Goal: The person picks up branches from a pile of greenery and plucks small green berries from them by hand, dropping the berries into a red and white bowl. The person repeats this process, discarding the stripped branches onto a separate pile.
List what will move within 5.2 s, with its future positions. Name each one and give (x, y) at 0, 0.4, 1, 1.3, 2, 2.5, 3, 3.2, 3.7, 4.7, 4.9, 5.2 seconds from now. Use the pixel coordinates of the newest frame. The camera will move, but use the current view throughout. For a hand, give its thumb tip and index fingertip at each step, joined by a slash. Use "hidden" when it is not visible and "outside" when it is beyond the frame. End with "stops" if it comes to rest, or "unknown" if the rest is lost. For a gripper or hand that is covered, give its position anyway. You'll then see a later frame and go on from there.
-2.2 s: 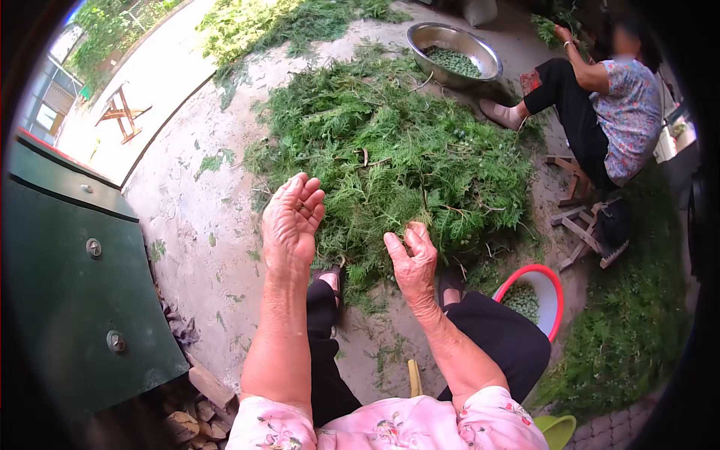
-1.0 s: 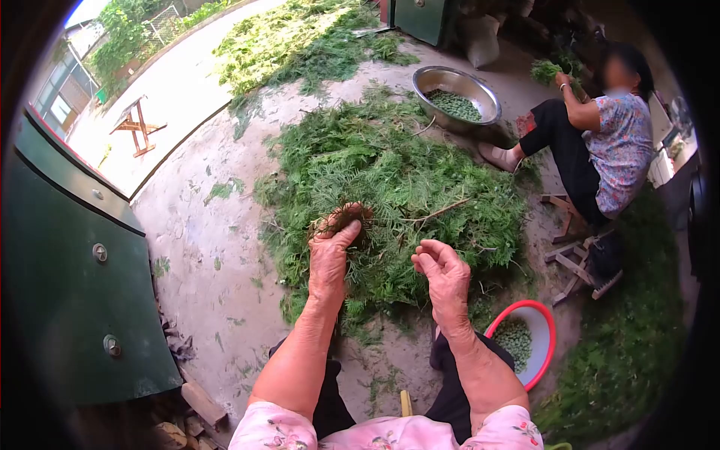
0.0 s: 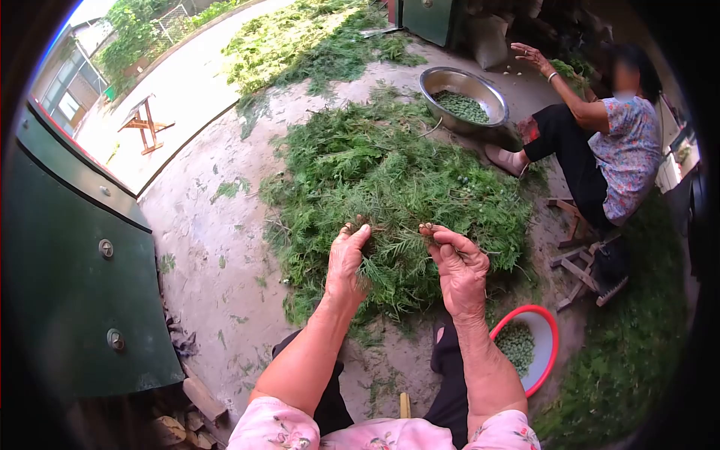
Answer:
small green cypress branch: (385, 245) (360, 236) (379, 220) (388, 231) (400, 235) (377, 320) hidden hidden hidden hidden hidden hidden
large forked cypress branch: hidden hidden hidden hidden hidden hidden (413, 267) (413, 267) (406, 270) (405, 256) (402, 230) (387, 233)
left hand: (367, 224)/(371, 220) (359, 222)/(359, 207) (388, 253)/(387, 228) (398, 262)/(402, 235) (374, 237)/(366, 217) (285, 214)/(282, 210) (284, 214)/(285, 209) (297, 215)/(299, 209) (327, 216)/(328, 208) (402, 273)/(406, 259) (405, 262)/(408, 246) (404, 245)/(402, 236)
right hand: (445, 246)/(440, 236) (399, 294)/(375, 289) (388, 275)/(411, 232) (390, 276)/(403, 244) (407, 278)/(408, 269) (390, 312)/(394, 306) (464, 243)/(461, 241) (465, 269)/(466, 264) (441, 268)/(444, 265) (442, 223)/(441, 211) (429, 242)/(432, 228) (413, 247)/(419, 241)

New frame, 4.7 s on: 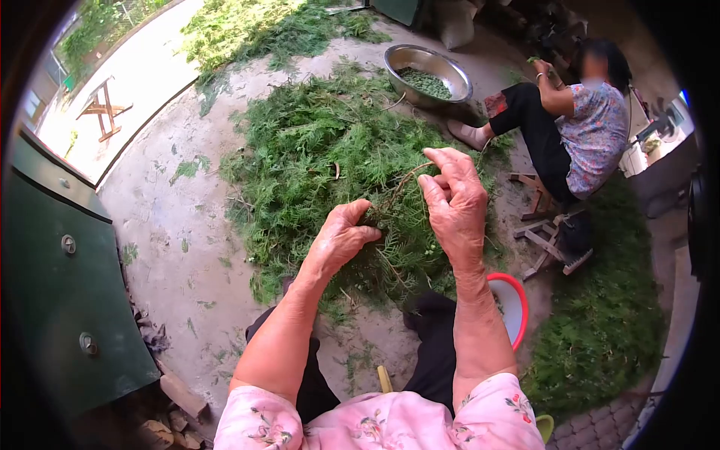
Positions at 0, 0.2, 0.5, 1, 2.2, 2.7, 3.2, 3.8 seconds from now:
large forked cypress branch: (388, 214) (385, 186) (369, 191) (372, 191) (354, 189) (370, 189) (347, 187) (370, 187)
left hand: (381, 235)/(384, 221) (384, 223)/(386, 207) (383, 206)/(380, 197) (385, 215)/(384, 206) (363, 201)/(362, 206) (377, 212)/(372, 214) (341, 204)/(344, 197) (369, 197)/(375, 206)
right hand: (423, 180)/(422, 168) (412, 199)/(414, 184) (395, 205)/(399, 199) (379, 211)/(388, 207) (408, 183)/(407, 186) (447, 176)/(440, 180) (491, 172)/(468, 169) (396, 211)/(384, 208)

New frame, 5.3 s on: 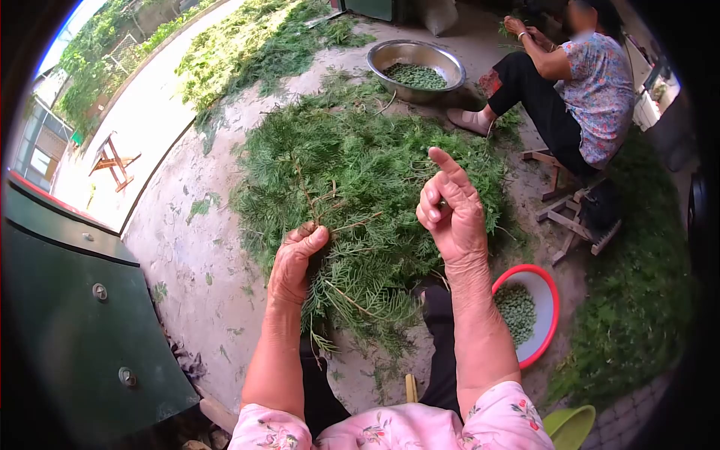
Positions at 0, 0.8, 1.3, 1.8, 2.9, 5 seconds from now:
large forked cypress branch: (326, 225) (303, 249) (274, 251) (277, 238) (320, 223) (311, 261)
left hand: (321, 229)/(322, 229) (291, 219)/(299, 244) (244, 235)/(257, 260) (246, 232)/(260, 246) (296, 237)/(328, 212) (315, 233)/(317, 221)
right hand: (444, 174)/(432, 152) (371, 222)/(365, 225) (361, 280)/(363, 287) (351, 253)/(347, 253) (403, 200)/(397, 206) (349, 278)/(342, 246)

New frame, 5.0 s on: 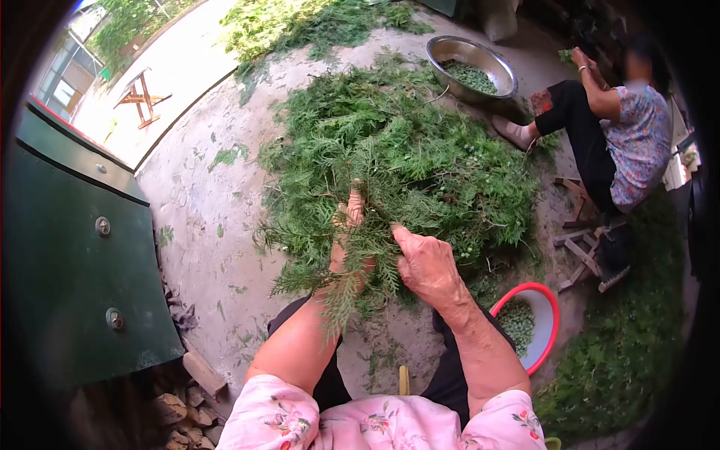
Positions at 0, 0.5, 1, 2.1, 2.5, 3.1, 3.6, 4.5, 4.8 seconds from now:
large forked cypress branch: (358, 231) (384, 184) (401, 193) (423, 199) (385, 316) hidden hidden hidden hidden
left hand: (368, 203)/(369, 192) (385, 196)/(383, 184) (395, 222)/(393, 184) (260, 192)/(260, 181) (244, 195)/(246, 185) (247, 191)/(247, 181) (353, 192)/(356, 185) (416, 221)/(415, 213) (418, 211)/(415, 218)
right hand: (395, 256)/(397, 221) (415, 228)/(419, 207) (432, 215)/(426, 206) (461, 250)/(459, 249) (414, 325)/(416, 319) (381, 71)/(353, 104) (464, 201)/(441, 192) (431, 220)/(421, 204) (440, 212)/(431, 202)

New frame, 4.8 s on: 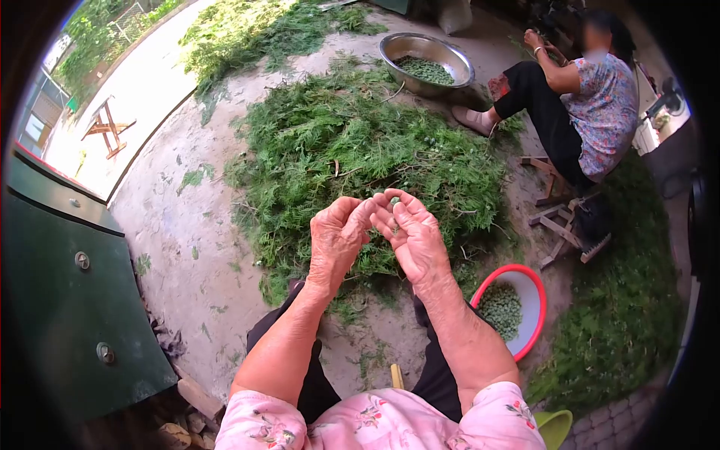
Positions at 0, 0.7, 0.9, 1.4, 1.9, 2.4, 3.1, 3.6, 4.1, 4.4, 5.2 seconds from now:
cypress sprig with berry cluster: hidden hidden hidden (437, 244) (437, 244) (437, 244) (395, 196) (373, 198) (371, 203) (373, 209) (370, 218)
handful of small green berries: (395, 202) (458, 210) hidden hidden hidden hidden hidden hidden hidden hidden hidden
left hand: (374, 206)/(372, 214) (251, 187)/(252, 185) (219, 197)/(227, 194) (262, 186)/(267, 183) (293, 184)/(296, 180) (313, 187)/(314, 183) (384, 218)/(380, 209) (362, 208)/(365, 201) (367, 215)/(370, 206) (368, 216)/(370, 208) (378, 219)/(381, 213)
right hand: (397, 204)/(387, 196) (461, 209)/(458, 198) (513, 229)/(511, 220) (533, 297)/(533, 293) (456, 251)/(454, 251) (434, 250)/(434, 251) (407, 211)/(402, 209) (401, 198)/(399, 192) (376, 209)/(373, 206) (393, 211)/(392, 197) (388, 210)/(387, 208)

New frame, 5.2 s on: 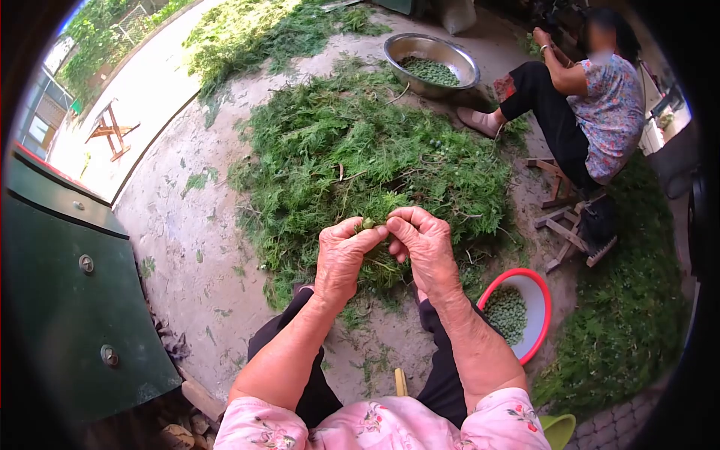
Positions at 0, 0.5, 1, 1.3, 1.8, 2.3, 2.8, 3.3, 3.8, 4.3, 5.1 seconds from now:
cypress sprig with berry cluster: (375, 225) (382, 227) (380, 236) (378, 226) (348, 218) (348, 214) (367, 229) (375, 291) hidden hidden hidden
thin green cypress sprig: hidden hidden hidden hidden hidden hidden hidden hidden hidden (416, 262) (397, 257)
handful of small green berries: hidden hidden hidden (439, 218) (497, 252) hidden hidden hidden hidden hidden hidden
left hand: (381, 229)/(385, 222) (382, 233)/(371, 241) (383, 234)/(373, 243) (361, 210)/(364, 212) (325, 197)/(339, 204) (319, 196)/(335, 207) (316, 207)/(331, 213) (268, 205)/(271, 201) (218, 209)/(226, 207) (240, 202)/(246, 199) (276, 200)/(283, 198)
right hand: (392, 219)/(391, 217) (385, 231)/(387, 220) (391, 230)/(389, 227) (449, 208)/(439, 199) (495, 237)/(491, 241) (487, 258)/(484, 259) (365, 272)/(363, 263) (378, 276)/(381, 269) (397, 235)/(396, 233) (422, 263)/(429, 251) (415, 251)/(412, 254)

